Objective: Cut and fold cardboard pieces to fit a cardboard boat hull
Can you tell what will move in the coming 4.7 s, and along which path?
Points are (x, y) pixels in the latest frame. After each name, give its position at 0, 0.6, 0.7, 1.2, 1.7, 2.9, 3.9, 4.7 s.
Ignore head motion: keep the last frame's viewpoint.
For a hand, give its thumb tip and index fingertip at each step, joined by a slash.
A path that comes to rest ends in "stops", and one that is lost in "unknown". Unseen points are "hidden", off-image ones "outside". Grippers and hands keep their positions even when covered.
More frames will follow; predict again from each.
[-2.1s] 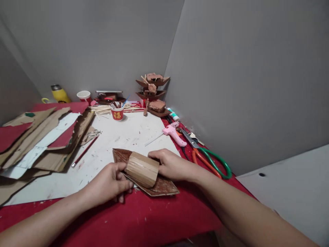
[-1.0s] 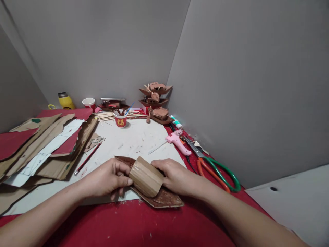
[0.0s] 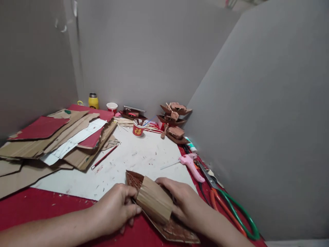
curved cardboard piece with red underside: (155, 200) (159, 206) (160, 207) (166, 200) (172, 216) (172, 204) (196, 169) (168, 181)
brown cardboard boat hull: (159, 213) (154, 211) (153, 210) (146, 200) (147, 206) (158, 211) (169, 230) (156, 194)
left hand: (142, 209)/(144, 212) (141, 214)/(144, 220) (142, 215)/(144, 222) (148, 214)/(149, 216) (149, 205)/(137, 219) (166, 203)/(164, 227) (150, 206)/(154, 203) (140, 198)/(140, 206)
right hand: (165, 199)/(154, 187) (169, 201)/(159, 197) (170, 203)/(160, 198) (171, 198)/(164, 187) (164, 211)/(175, 221) (173, 209)/(165, 217) (191, 180)/(191, 192) (172, 186)/(175, 192)

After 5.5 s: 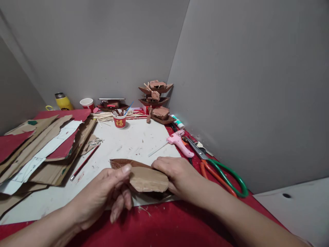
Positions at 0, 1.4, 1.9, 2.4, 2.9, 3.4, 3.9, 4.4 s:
curved cardboard piece with red underside: (148, 180) (134, 172) (132, 173) (131, 172) (130, 176) (137, 195) (133, 180) (135, 181)
brown cardboard boat hull: (141, 177) (135, 179) (131, 180) (132, 180) (134, 184) (144, 209) (140, 199) (140, 204)
left hand: (130, 168)/(133, 198) (126, 179)/(126, 187) (124, 180)/(126, 181) (121, 173)/(126, 171) (125, 188)/(125, 185) (134, 211)/(131, 208) (119, 192)/(123, 186) (121, 185)/(125, 183)
right hand: (162, 176)/(158, 179) (147, 171)/(146, 172) (149, 171)/(145, 173) (149, 173)/(145, 174) (148, 175)/(146, 175) (154, 191)/(150, 191) (152, 184)/(152, 184) (151, 197)/(140, 165)

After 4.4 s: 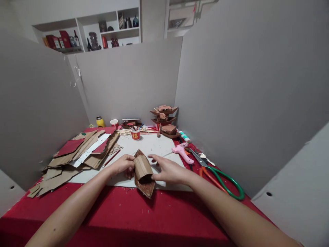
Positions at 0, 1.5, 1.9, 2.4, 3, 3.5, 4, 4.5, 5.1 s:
curved cardboard piece with red underside: (143, 168) (142, 166) (143, 167) (143, 170) (143, 171) (143, 170) (144, 173) (143, 172) (143, 176)
brown cardboard boat hull: (145, 181) (143, 179) (144, 180) (144, 184) (142, 182) (142, 183) (143, 184) (143, 183) (145, 189)
left hand: (134, 169)/(137, 169) (137, 176)/(142, 161) (136, 177)/(141, 160) (135, 180)/(139, 158) (133, 181)/(143, 163) (133, 181)/(142, 165) (133, 181)/(143, 167) (134, 182)/(142, 164) (138, 193)/(139, 160)
right hand: (152, 178)/(147, 159) (149, 179)/(139, 156) (147, 179)/(142, 157) (149, 182)/(140, 160) (149, 185)/(139, 165) (149, 185)/(146, 163) (148, 187)/(146, 172) (150, 186)/(143, 163) (150, 194)/(143, 167)

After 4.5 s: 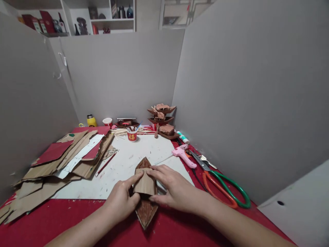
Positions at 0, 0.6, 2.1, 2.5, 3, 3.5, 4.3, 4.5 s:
curved cardboard piece with red underside: (145, 182) (146, 188) (146, 198) (144, 191) (133, 167) (139, 173) (157, 159) (156, 159)
brown cardboard boat hull: (145, 196) (148, 205) (147, 217) (146, 210) (136, 176) (142, 180) (129, 163) (127, 162)
left hand: (134, 195)/(143, 172) (141, 211)/(139, 168) (140, 174)/(139, 183) (137, 168)/(140, 175) (117, 154)/(122, 156) (125, 158)/(127, 161) (114, 155)/(114, 157) (110, 154)/(107, 148)
right hand: (154, 201)/(144, 172) (156, 212)/(145, 176) (160, 222)/(145, 180) (158, 218)/(144, 173) (151, 184)/(150, 155) (155, 182)/(143, 166) (158, 162)/(161, 167) (159, 161)/(160, 168)

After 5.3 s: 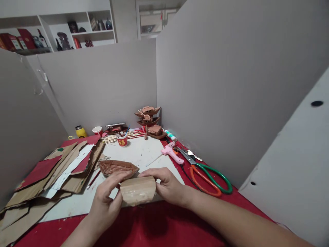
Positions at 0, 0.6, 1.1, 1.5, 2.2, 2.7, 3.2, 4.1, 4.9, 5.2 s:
curved cardboard piece with red underside: (138, 190) (140, 192) (142, 189) (132, 173) (135, 176) (136, 182) (138, 195) (145, 216) (140, 214) (138, 198)
left hand: (121, 188)/(130, 175) (119, 181)/(122, 172) (139, 203)/(144, 200) (132, 186)/(133, 183) (135, 183)/(138, 182) (134, 186)/(130, 166) (137, 193)/(140, 182) (138, 199)/(140, 212) (134, 193)/(137, 204) (131, 191)/(137, 188)
right hand: (147, 181)/(139, 182) (150, 180)/(140, 173) (151, 173)/(143, 171) (153, 166)/(147, 150) (142, 187)/(136, 169) (143, 189)/(137, 174) (143, 191)/(136, 184) (145, 203)/(155, 208) (139, 195)/(152, 200) (143, 197)/(143, 193)

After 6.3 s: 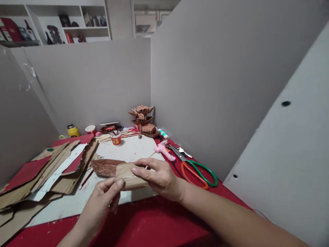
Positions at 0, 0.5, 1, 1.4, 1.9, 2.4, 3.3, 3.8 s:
curved cardboard piece with red underside: (132, 176) (111, 163) (112, 165) (117, 168) (104, 170) (102, 175) (108, 177) (110, 181)
scissors with green and orange handles: (189, 165) (187, 162) (191, 164) (196, 185) (168, 209) (162, 216) (165, 216) (165, 218)
left hand: (126, 181)/(124, 195) (108, 172)/(110, 170) (112, 176)/(112, 172) (116, 176)/(117, 172) (103, 177)/(106, 171) (100, 181)/(93, 179) (105, 183)/(98, 180) (108, 188)/(104, 180)
right hand: (144, 177)/(132, 172) (188, 168)/(187, 164) (197, 171)/(194, 163) (196, 189)/(183, 192) (178, 243)/(170, 225) (159, 244)/(162, 238) (159, 237)/(178, 241) (169, 243)/(173, 244)

